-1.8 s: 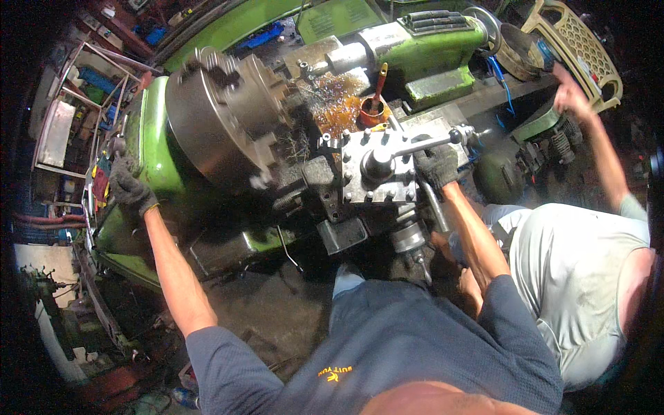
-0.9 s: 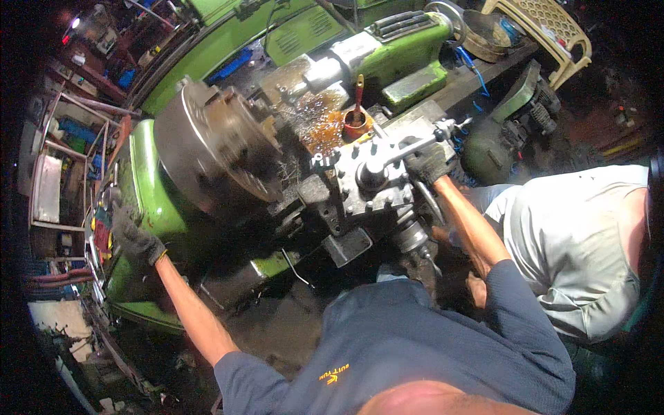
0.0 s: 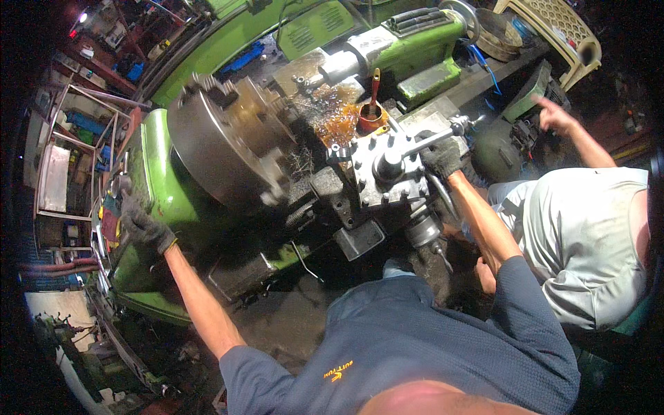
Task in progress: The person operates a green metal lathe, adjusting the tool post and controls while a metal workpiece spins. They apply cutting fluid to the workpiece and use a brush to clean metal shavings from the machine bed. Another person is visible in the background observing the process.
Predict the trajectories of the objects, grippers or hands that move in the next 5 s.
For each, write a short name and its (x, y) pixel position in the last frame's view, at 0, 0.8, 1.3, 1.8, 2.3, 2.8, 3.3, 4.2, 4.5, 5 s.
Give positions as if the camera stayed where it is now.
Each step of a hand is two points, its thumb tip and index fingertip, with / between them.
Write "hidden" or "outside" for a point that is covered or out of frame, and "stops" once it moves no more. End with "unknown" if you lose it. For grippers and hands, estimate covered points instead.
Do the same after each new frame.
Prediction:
left hand: (134, 209)/(133, 199) (134, 209)/(133, 198) (133, 212)/(128, 200) (131, 204)/(129, 195) (120, 211)/(118, 207) (117, 219)/(115, 218) (111, 216)/(108, 209) (108, 227)/(105, 214) (118, 230)/(118, 232) (115, 236)/(114, 238)
right hand: (420, 144)/(418, 140) (418, 142)/(416, 139) (415, 142)/(418, 141) (414, 146)/(418, 146) (451, 107)/(449, 103) (477, 31)/(483, 28) (460, 22)/(464, 23) (451, 19)/(454, 19) (472, 16)/(475, 13) (469, 16)/(472, 14)

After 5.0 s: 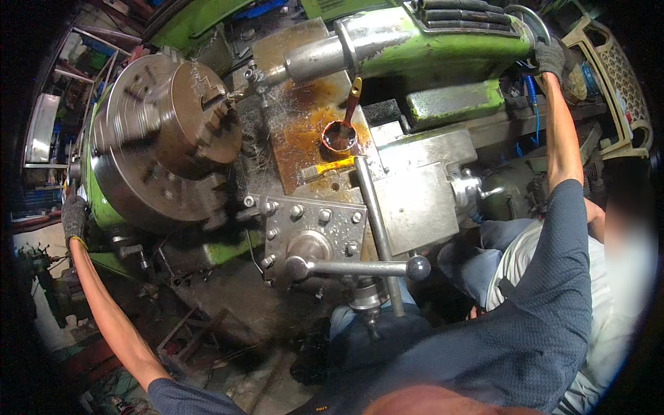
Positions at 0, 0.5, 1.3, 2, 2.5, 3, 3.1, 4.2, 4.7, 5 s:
tailstock handwheel: (527, 34) (523, 32) (520, 28) (522, 30) (541, 38) (533, 33) (531, 33) (533, 32) (533, 33) (540, 40)

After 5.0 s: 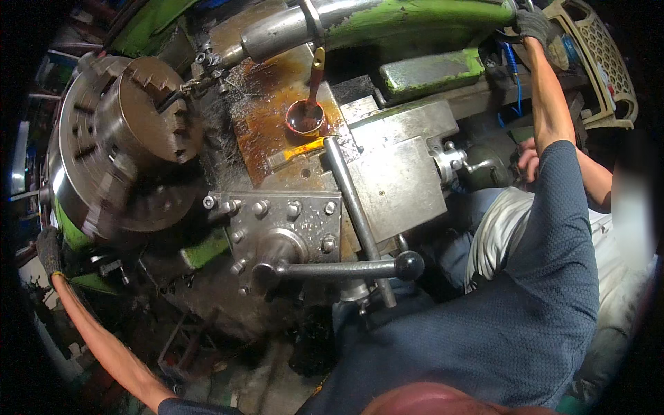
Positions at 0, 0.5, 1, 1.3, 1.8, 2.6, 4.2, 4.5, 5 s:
blue air blow gun: (509, 57) (509, 57) (509, 57) (509, 57) (509, 57) hidden (506, 63) (500, 54) (539, 87)
tailstock handwheel: (517, 9) (513, 5) (512, 4) (513, 4) (509, 2) (532, 10) stops
left hand: (51, 235)/(51, 234) (52, 233)/(52, 232) (56, 231)/(57, 229) (50, 243)/(51, 241) (52, 246)/(52, 243) (55, 220)/(55, 219) (63, 271)/(53, 266) (290, 316)/(241, 292) (359, 266)/(350, 248)
right hand: (516, 5)/(520, 6) (517, 10)/(522, 9) (527, 9)/(535, 8) (521, 8)/(529, 9) (525, 9)/(530, 9) (531, 17)/(537, 14) (496, 66)/(507, 68) (492, 50)/(500, 52) (524, 86)/(519, 82)

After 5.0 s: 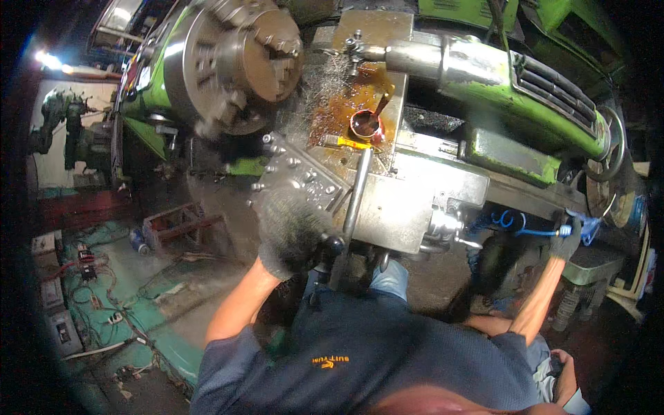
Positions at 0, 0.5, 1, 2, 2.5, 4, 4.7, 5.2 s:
blue air blow gun: (583, 226) (503, 155) (427, 91) (388, 87) (386, 82) (351, 70) (346, 62) (393, 77)
left hand: (326, 238)/(330, 222) (347, 229)/(351, 216) (352, 222)/(353, 215) (342, 215)/(345, 205) (341, 215)/(347, 206) (344, 222)/(347, 207) (346, 222)/(350, 206) (339, 217)/(347, 204)
right hand: (575, 218)/(573, 211) (483, 174)/(495, 136) (417, 124)/(432, 94) (393, 119)/(404, 96) (389, 115)/(402, 97) (342, 95)/(359, 92) (338, 91)/(355, 95) (388, 107)/(404, 96)

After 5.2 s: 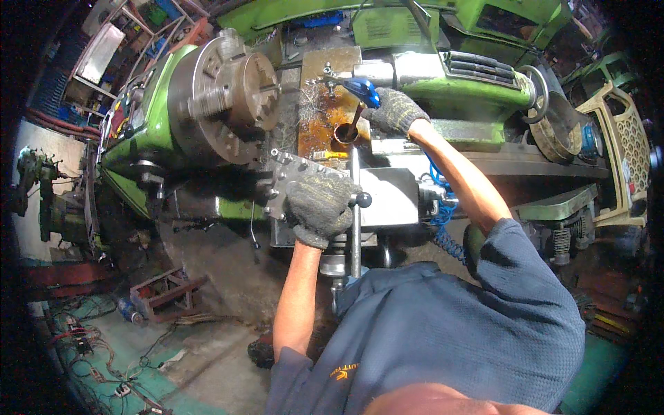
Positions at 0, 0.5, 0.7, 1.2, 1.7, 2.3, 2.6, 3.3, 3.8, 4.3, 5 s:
blue air blow gun: (362, 91) (335, 92) (326, 93) (328, 89) (351, 91) (540, 172) (525, 127) (517, 133) stops
left hand: (349, 202)/(353, 188) (354, 202)/(354, 189) (354, 201)/(355, 188) (355, 202)/(353, 187) (354, 200)/(352, 187) (347, 203)/(345, 197) (351, 196)/(346, 187) (350, 214)/(346, 188) (244, 239)/(240, 239) (268, 240)/(270, 241) (255, 228)/(253, 233)
right hand: (363, 113)/(371, 105) (332, 117)/(346, 111) (321, 114)/(337, 114) (324, 123)/(330, 121) (353, 117)/(359, 111) (525, 170)/(526, 171) (518, 135)/(521, 132) (509, 140)/(515, 141) (474, 168)/(483, 156) (411, 183)/(421, 168) (408, 179)/(417, 167)

